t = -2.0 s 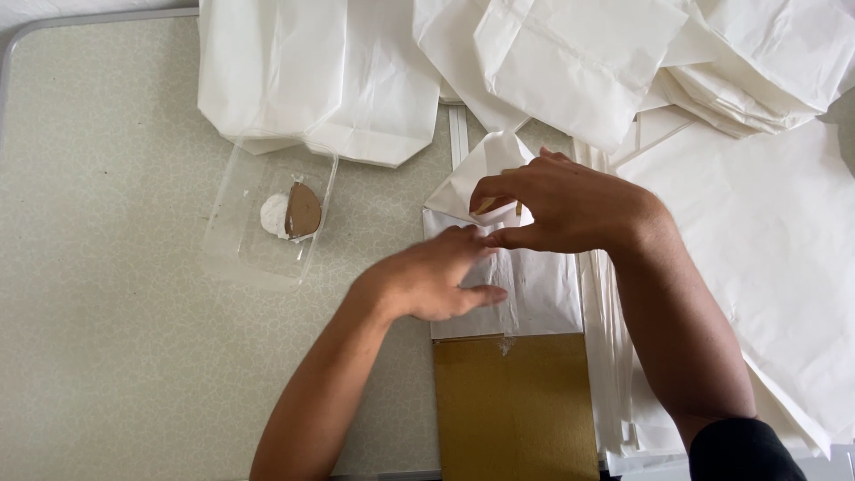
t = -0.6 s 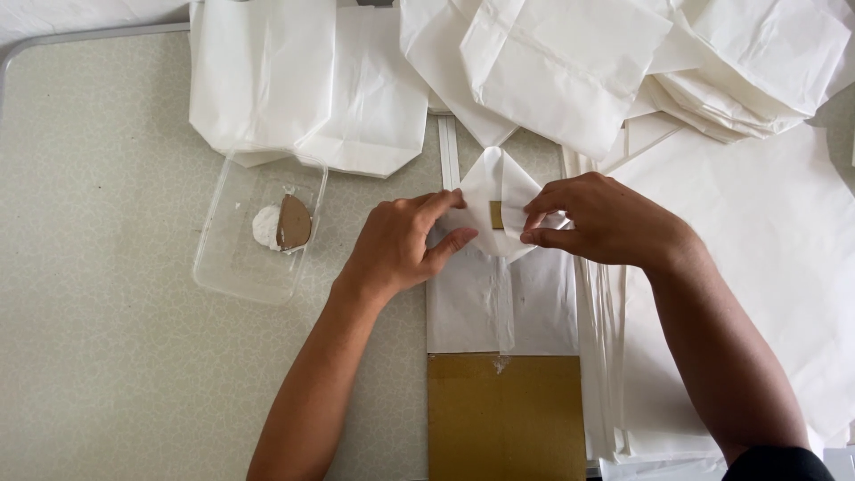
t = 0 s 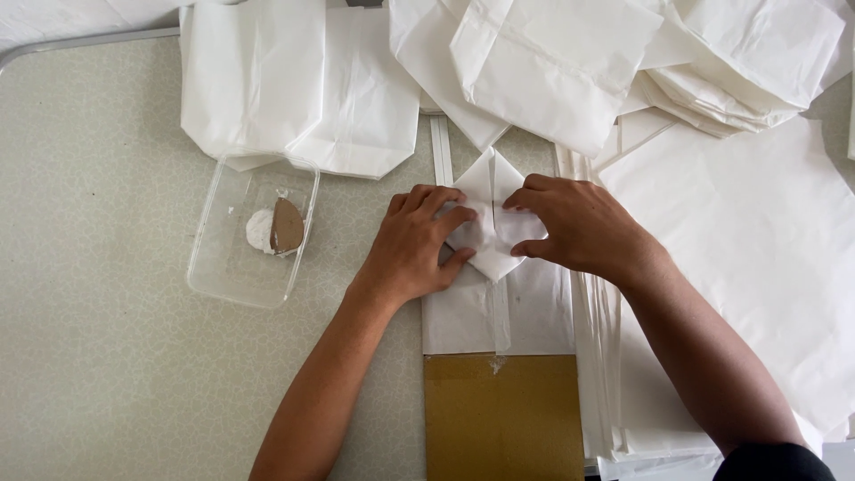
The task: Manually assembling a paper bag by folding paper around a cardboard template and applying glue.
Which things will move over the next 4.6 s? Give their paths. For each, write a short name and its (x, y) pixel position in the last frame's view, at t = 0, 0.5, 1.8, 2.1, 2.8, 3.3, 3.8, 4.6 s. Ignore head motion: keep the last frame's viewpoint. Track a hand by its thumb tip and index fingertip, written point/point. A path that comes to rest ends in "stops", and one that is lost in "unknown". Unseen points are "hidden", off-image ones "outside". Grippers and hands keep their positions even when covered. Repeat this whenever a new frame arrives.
left hand: (470, 252)/(469, 223) (488, 271)/(487, 210) (497, 277)/(494, 198) (499, 276)/(495, 211) (499, 290)/(479, 197) (498, 289)/(484, 199) (497, 291)/(487, 202) (492, 288)/(479, 205)
right hand: (518, 251)/(514, 215) (516, 260)/(498, 189) (512, 226)/(493, 176) (506, 201)/(487, 165) (502, 235)/(484, 162) (507, 238)/(482, 150) (502, 211)/(494, 157) (385, 219)/(395, 213)

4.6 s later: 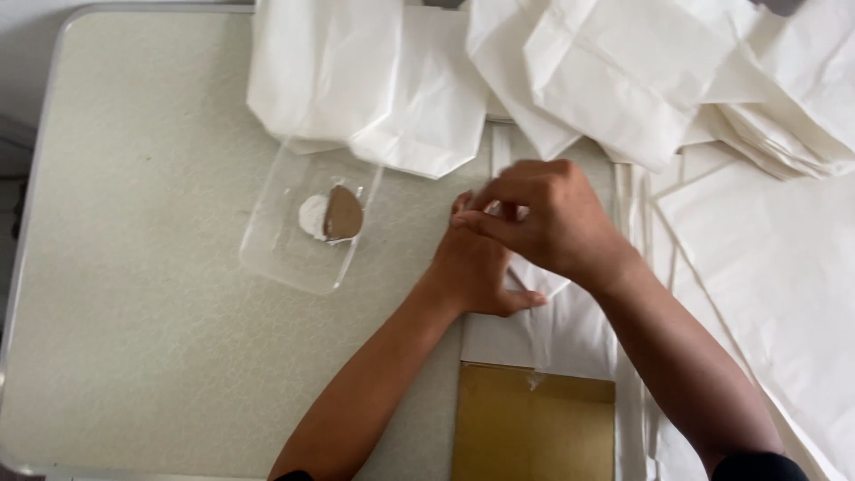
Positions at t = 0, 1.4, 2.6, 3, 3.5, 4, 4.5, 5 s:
small brown cardboard glue spreader: (343, 214) (306, 166) (589, 257) (572, 276) (575, 285) (572, 295) (572, 252) (575, 271)
left hand: (538, 301)/(533, 217) (541, 295)/(536, 211) (520, 255)/(534, 211) stops
right hand: (457, 218)/(468, 213) (340, 165)/(340, 153) (598, 245)/(587, 232) (574, 258)/(570, 251) (574, 268)/(569, 260) (572, 280)/(557, 267) (587, 268)/(575, 268) (596, 300)/(600, 315)

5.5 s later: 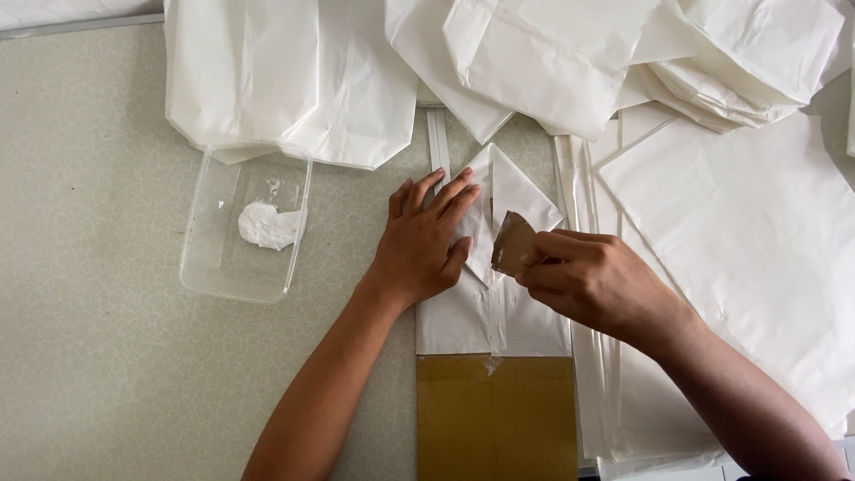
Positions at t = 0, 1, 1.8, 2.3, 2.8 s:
small brown cardboard glue spreader: (514, 244) (278, 192) (287, 186) stops
left hand: (464, 243)/(476, 191) (457, 230)/(459, 205) (452, 218)/(470, 197) (451, 224)/(458, 188) (446, 228)/(469, 186)
right hand: (532, 276)/(542, 293) (283, 175)/(285, 195) (527, 202)/(520, 167) (507, 205)/(506, 184) (494, 195)/(499, 183)

